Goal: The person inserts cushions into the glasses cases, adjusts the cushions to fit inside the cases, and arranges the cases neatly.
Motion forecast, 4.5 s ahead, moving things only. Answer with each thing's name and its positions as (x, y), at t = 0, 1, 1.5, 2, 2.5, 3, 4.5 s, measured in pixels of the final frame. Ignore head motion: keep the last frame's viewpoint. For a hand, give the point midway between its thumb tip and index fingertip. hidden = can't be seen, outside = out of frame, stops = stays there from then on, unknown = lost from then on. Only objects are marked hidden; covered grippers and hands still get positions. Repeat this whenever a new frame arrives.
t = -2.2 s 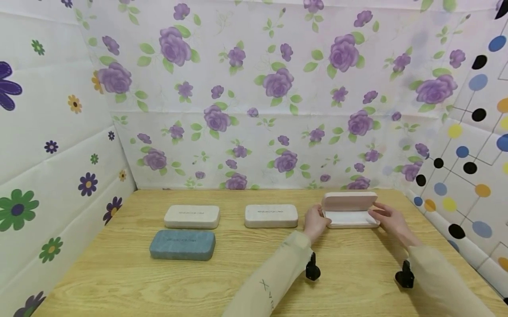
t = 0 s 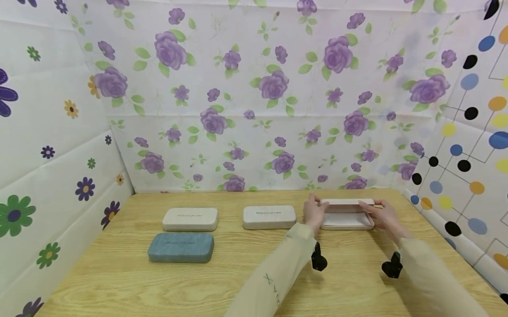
pale pink glasses case: (347, 214) (347, 216) (347, 216) (346, 218) (347, 217) (346, 216) (345, 230)
left hand: (320, 201) (320, 205) (320, 205) (320, 206) (320, 208) (320, 211) (317, 223)
right hand: (361, 201) (361, 205) (361, 206) (363, 208) (361, 205) (358, 211) (363, 224)

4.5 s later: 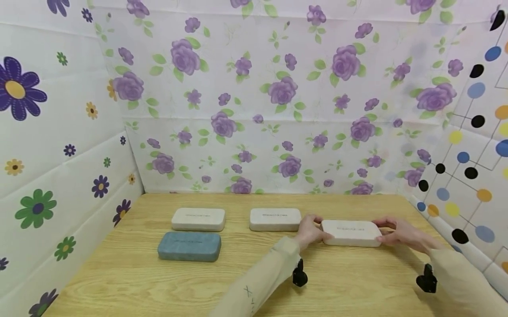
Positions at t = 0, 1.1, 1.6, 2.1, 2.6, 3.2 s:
pale pink glasses case: (351, 233) (319, 245) (297, 245) (281, 246) (279, 247) (277, 247)
left hand: (323, 226) (289, 239) (267, 239) (252, 240) stops
right hand: (369, 228) (341, 240) (319, 240) (303, 241) (302, 241) (299, 241)

